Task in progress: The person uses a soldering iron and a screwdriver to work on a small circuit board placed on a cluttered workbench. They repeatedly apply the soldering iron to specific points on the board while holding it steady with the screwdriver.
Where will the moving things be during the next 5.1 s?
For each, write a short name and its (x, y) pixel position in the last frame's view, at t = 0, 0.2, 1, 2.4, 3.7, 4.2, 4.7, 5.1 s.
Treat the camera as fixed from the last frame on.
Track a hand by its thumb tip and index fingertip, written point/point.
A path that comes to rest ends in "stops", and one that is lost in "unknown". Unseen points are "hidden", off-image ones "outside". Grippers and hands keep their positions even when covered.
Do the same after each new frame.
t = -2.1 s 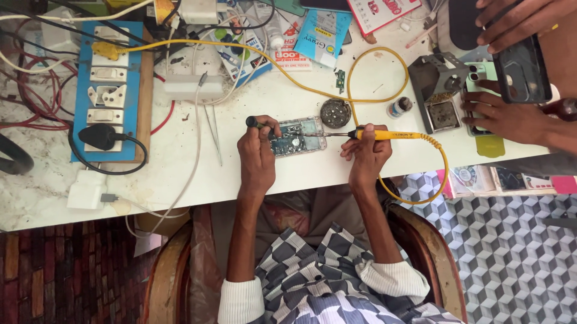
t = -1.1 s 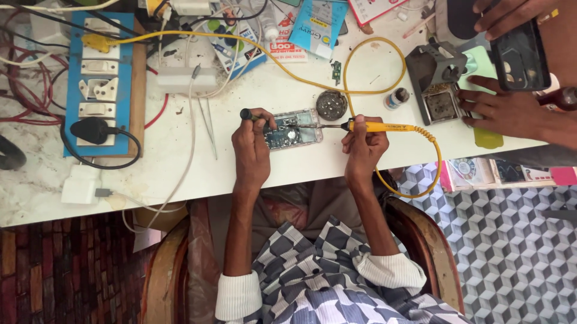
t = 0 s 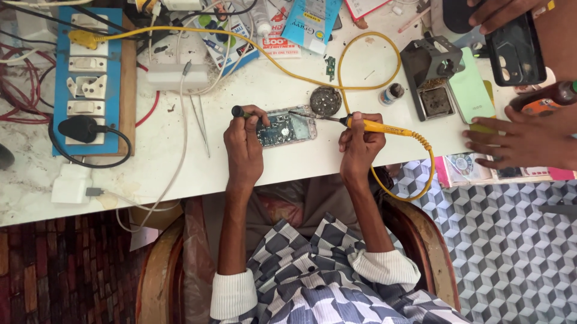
yellow soldering iron: (360, 124) (359, 124) (369, 124) (361, 127) (361, 128) (358, 134) (347, 131) (350, 133)
right hand: (359, 115)/(356, 123) (359, 115)/(355, 122) (373, 117)/(362, 120) (364, 117)/(353, 125) (365, 118)/(356, 124) (359, 123)/(355, 132) (342, 115)/(342, 132) (350, 121)/(346, 130)

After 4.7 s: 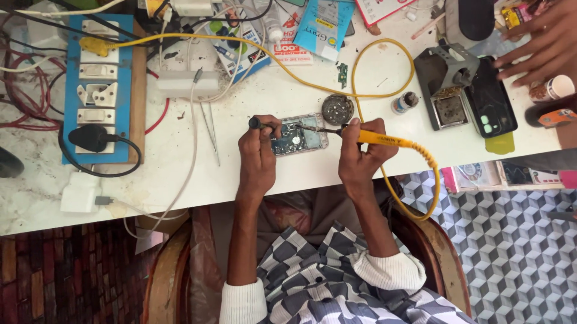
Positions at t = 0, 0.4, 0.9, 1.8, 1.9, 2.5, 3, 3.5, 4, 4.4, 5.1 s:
yellow soldering iron: (359, 135) (362, 137) (364, 138) (378, 132) (381, 133) (373, 127) (375, 127) (373, 128) (369, 127) stops
black and green screwdriver: (262, 127) (260, 123) (255, 112) (270, 114) (267, 119) (259, 119) stops
left hand: (264, 123)/(277, 124) (264, 119)/(277, 119) (258, 107)/(269, 107) (267, 121)/(277, 114) (267, 120)/(276, 116) (263, 116)/(273, 121) (261, 116)/(272, 120) (261, 115)/(271, 120) (259, 115)/(269, 117) (258, 114)/(269, 119) (260, 117)/(271, 122)
right hand: (353, 119)/(353, 136) (362, 125)/(357, 134) (366, 125)/(359, 131) (399, 121)/(373, 129) (399, 120)/(375, 131) (385, 113)/(365, 123) (386, 114)/(370, 122) (386, 116)/(365, 123) (379, 114)/(360, 122) (379, 115)/(361, 123) (370, 112)/(359, 125)

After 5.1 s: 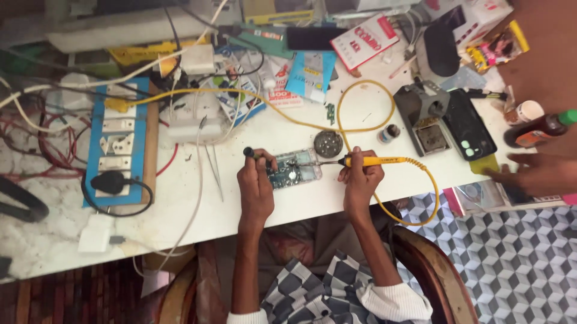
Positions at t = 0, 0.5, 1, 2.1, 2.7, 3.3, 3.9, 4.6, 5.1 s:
black and green screwdriver: (257, 158) (254, 156) (251, 153) (256, 155) (257, 155) (255, 154) (267, 143) stops
left hand: (260, 156)/(270, 160) (259, 152)/(269, 156) (256, 151)/(264, 154) (260, 152)/(269, 157) (260, 153)/(270, 155) (258, 154)/(269, 154) (272, 138)/(279, 137) (267, 150)/(275, 141) (268, 155)/(278, 139)
right hand: (359, 147)/(350, 159) (358, 150)/(349, 159) (356, 146)/(345, 155) (359, 147)/(346, 154) (364, 146)/(352, 154) (364, 146)/(352, 154) (361, 147)/(351, 156) (371, 149)/(354, 155) (378, 147)/(360, 152)

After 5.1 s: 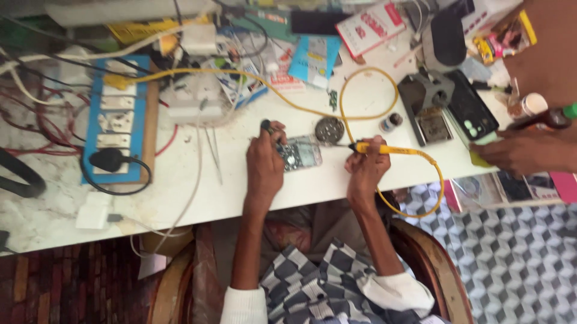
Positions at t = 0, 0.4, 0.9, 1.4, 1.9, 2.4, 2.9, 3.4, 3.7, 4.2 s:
yellow soldering iron: (368, 148) (371, 141) (363, 144) (360, 144) (360, 144) (359, 144) (359, 143) (358, 144) stops
left hand: (270, 143)/(280, 126) (274, 142)/(282, 139) (272, 137)/(278, 139) (273, 137)/(279, 140) (274, 138)/(280, 138) (271, 140)/(279, 137) (272, 137)/(279, 139) (272, 138)/(279, 140) (275, 138)/(280, 141) (276, 137)/(284, 137)
right hand: (381, 137)/(363, 142) (377, 127)/(367, 139) (371, 132)/(359, 140) (363, 130)/(353, 141) (364, 132)/(355, 146) (366, 132)/(355, 143) (365, 131)/(355, 141) (363, 132)/(352, 142) (361, 131)/(353, 144) (357, 132)/(352, 145)

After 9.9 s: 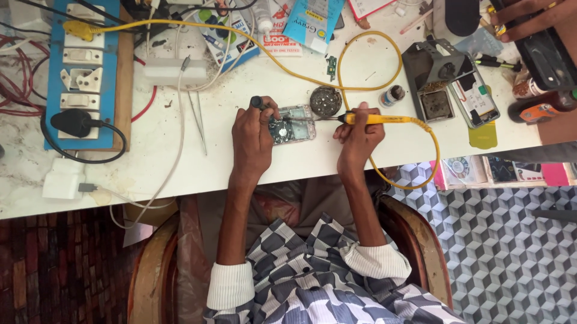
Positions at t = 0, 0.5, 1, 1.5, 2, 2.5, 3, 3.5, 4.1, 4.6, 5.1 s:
yellow soldering iron: (358, 119) (357, 119) (387, 127) (388, 127) (385, 124) (388, 125) (388, 125) (387, 127) (393, 130) (369, 127) (363, 127)
right hand: (364, 104)/(354, 119) (364, 105)/(353, 118) (394, 117)/(385, 122) (393, 121)/(384, 120) (390, 118)/(380, 119) (397, 121)/(384, 119) (399, 119)/(385, 118) (398, 120)/(383, 120) (405, 126)/(391, 122) (383, 124)/(364, 122) (376, 114)/(359, 122)

